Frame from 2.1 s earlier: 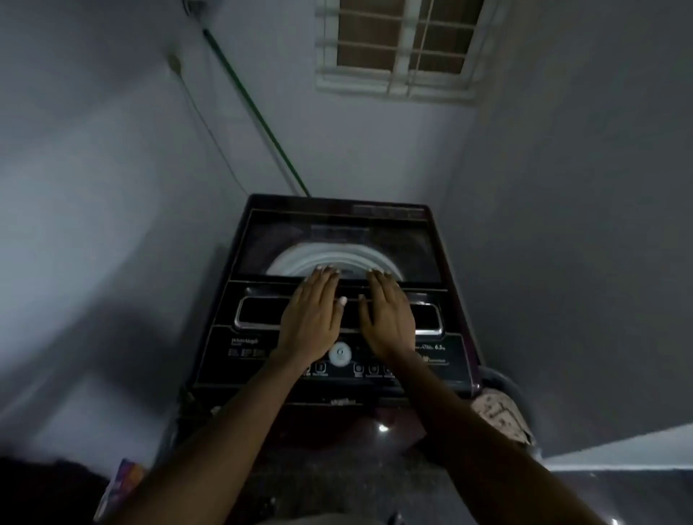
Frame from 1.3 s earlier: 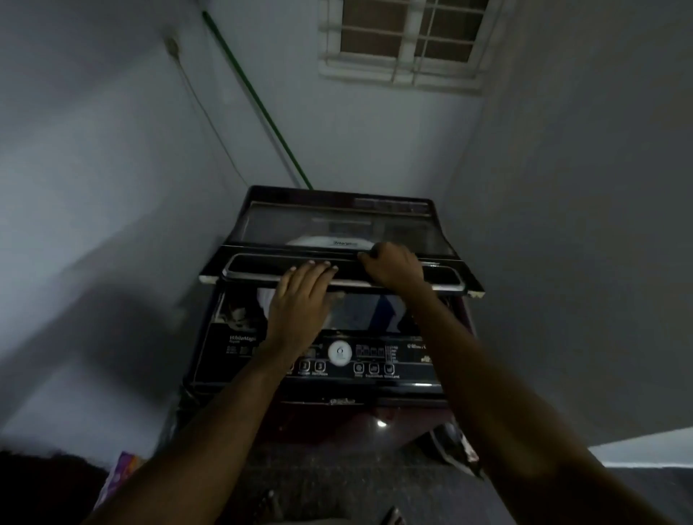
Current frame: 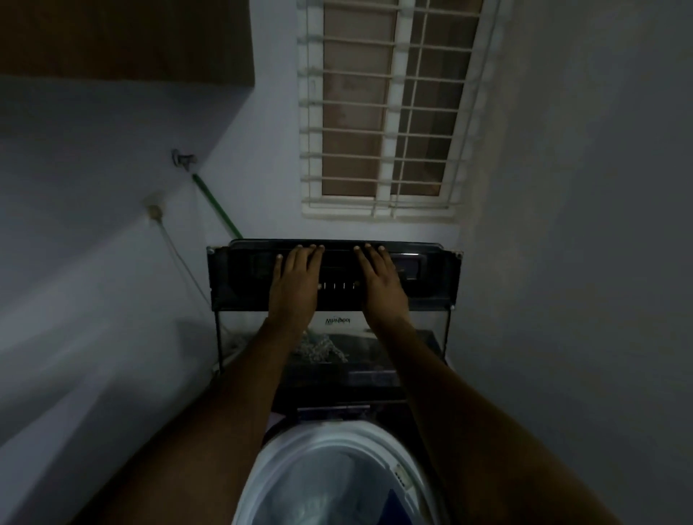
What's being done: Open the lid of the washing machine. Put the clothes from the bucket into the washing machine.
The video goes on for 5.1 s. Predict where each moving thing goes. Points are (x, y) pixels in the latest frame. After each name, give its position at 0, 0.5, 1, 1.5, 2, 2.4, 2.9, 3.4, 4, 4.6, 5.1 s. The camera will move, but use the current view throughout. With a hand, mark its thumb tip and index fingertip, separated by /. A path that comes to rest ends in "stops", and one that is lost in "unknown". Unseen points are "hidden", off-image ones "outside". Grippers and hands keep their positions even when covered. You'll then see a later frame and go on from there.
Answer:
left hand: (309, 288)/(316, 248) (315, 282)/(317, 243) (352, 332)/(349, 306) (449, 501)/(426, 448) outside outside outside outside outside outside outside
right hand: (373, 285)/(362, 245) (366, 277)/(356, 238) (387, 316)/(389, 300) (492, 484)/(492, 435) outside outside outside outside outside outside outside

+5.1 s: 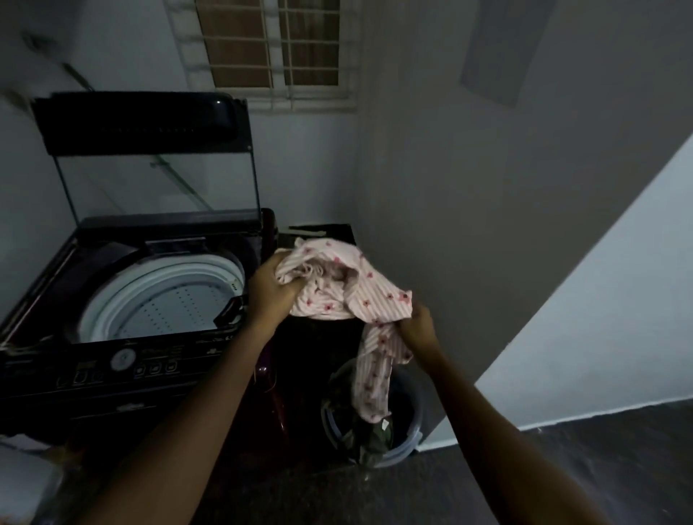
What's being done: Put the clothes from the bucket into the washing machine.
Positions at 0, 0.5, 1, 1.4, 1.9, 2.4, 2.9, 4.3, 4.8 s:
pink striped floral garment: (349, 294) (335, 300) (308, 227) (280, 236) (240, 248) (193, 283) (198, 337) stops
left hand: (310, 278)/(300, 256) (334, 302)/(312, 260) (282, 225)/(274, 201) (231, 221)/(224, 195) (200, 245)/(196, 220) (148, 266)/(149, 249) (161, 292)/(164, 273) (368, 364)/(369, 347) (377, 436)/(373, 412)
right hand: (393, 310)/(388, 302) (344, 292)/(333, 265) (310, 327)/(322, 300) (285, 297)/(287, 303) (226, 214)/(220, 207) (166, 259)/(160, 245) (191, 286)/(206, 276) (395, 366)/(395, 355) (388, 433)/(382, 420)

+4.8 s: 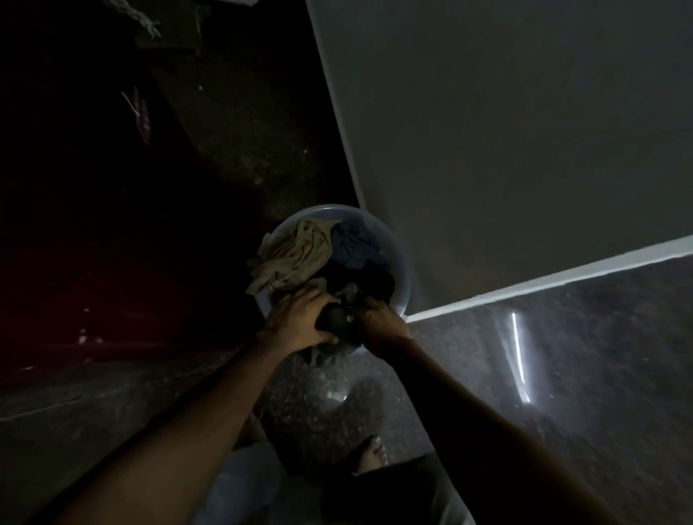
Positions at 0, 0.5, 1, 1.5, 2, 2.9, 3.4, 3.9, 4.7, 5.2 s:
dark olive green garment: (337, 322) (337, 303) (360, 140) (351, 79) outside hidden outside outside stops
left hand: (339, 340)/(334, 301) (346, 314)/(327, 278) outside unknown
right hand: (358, 331)/(349, 310) (354, 274)/(341, 268) (372, 216)/(404, 109) unknown

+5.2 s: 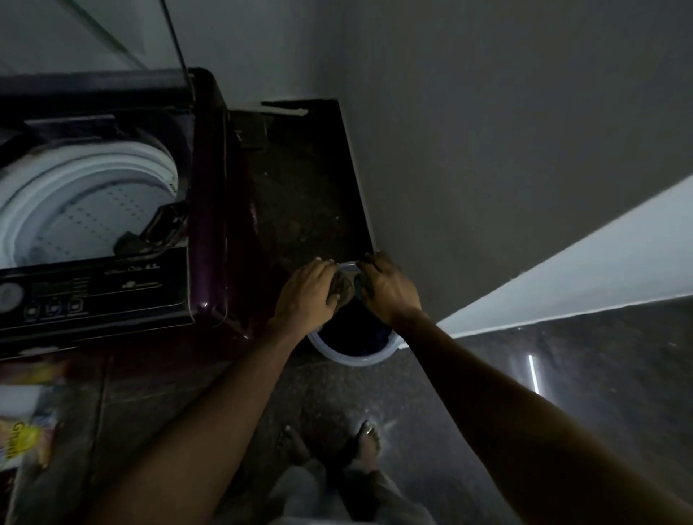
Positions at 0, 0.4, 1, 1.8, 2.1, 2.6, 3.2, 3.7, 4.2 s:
beige garment: (341, 287) (335, 292) (336, 293) (370, 265) (360, 230) (331, 185) (183, 114) (10, 144) hidden
left hand: (336, 293)/(336, 261) (329, 301)/(328, 280) (324, 287)/(331, 276) (338, 271)/(334, 220) (351, 218)/(339, 186) (316, 173)/(308, 145) (196, 163)/(179, 114) (21, 176)/(4, 136) (45, 200)/(45, 170)
right hand: (363, 286)/(362, 262) (350, 299)/(348, 279) (361, 304)/(361, 281) (400, 237)/(389, 213) (365, 220)/(365, 186) (370, 243)/(363, 236) (199, 158)/(198, 88) (37, 173)/(25, 129) (83, 194)/(78, 172)

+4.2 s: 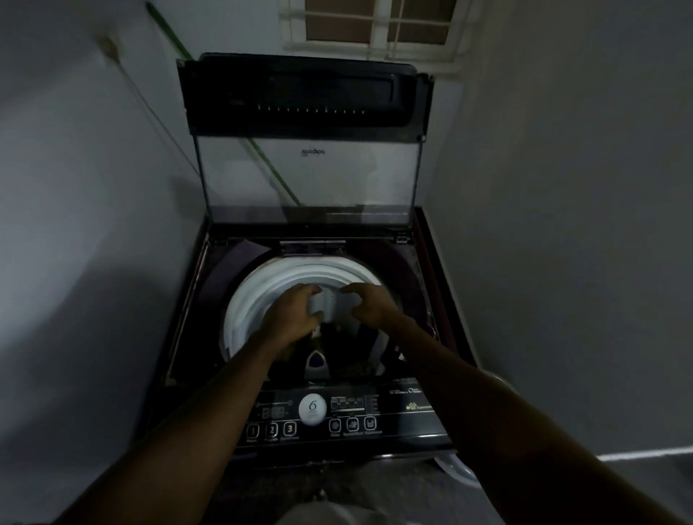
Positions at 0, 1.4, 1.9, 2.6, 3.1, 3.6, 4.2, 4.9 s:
blue striped garment: (522, 408) (522, 408) (495, 401) (524, 387) (605, 388) (662, 374) (656, 405) (631, 366)
left hand: (321, 315)/(318, 288) (549, 420)/(539, 395) (488, 412)/(483, 394) (521, 405)/(510, 382) (590, 368)/(586, 358) (653, 342)/(659, 334) (671, 374)/(627, 314) (630, 295)/(623, 285)
right hand: (354, 313)/(344, 292) (578, 418)/(569, 404) (504, 412)/(502, 399) (547, 406)/(536, 392) (619, 381)/(611, 374) (659, 373)/(662, 349) (681, 339)/(676, 332) (639, 382)/(617, 369)

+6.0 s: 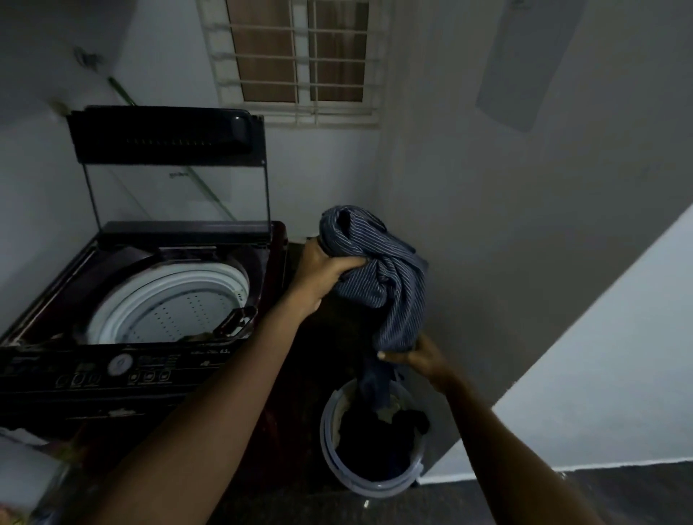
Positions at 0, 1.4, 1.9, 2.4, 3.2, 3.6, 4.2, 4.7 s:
blue striped garment: (379, 279) (361, 315) (342, 284) (227, 249) (194, 331) stops
left hand: (365, 261)/(359, 239) (357, 281)/(352, 259) (300, 261)/(301, 234) (182, 238)/(189, 216) (168, 283)/(175, 261) (217, 288)/(225, 265) (334, 371)/(338, 341) (355, 398)/(357, 370)
right hand: (381, 358)/(385, 335) (389, 321)/(399, 298) (390, 313)/(384, 310) (193, 242)/(187, 228) (181, 291)/(192, 276) (220, 288)/(228, 283) (368, 373)/(373, 348) (397, 410)/(401, 389)

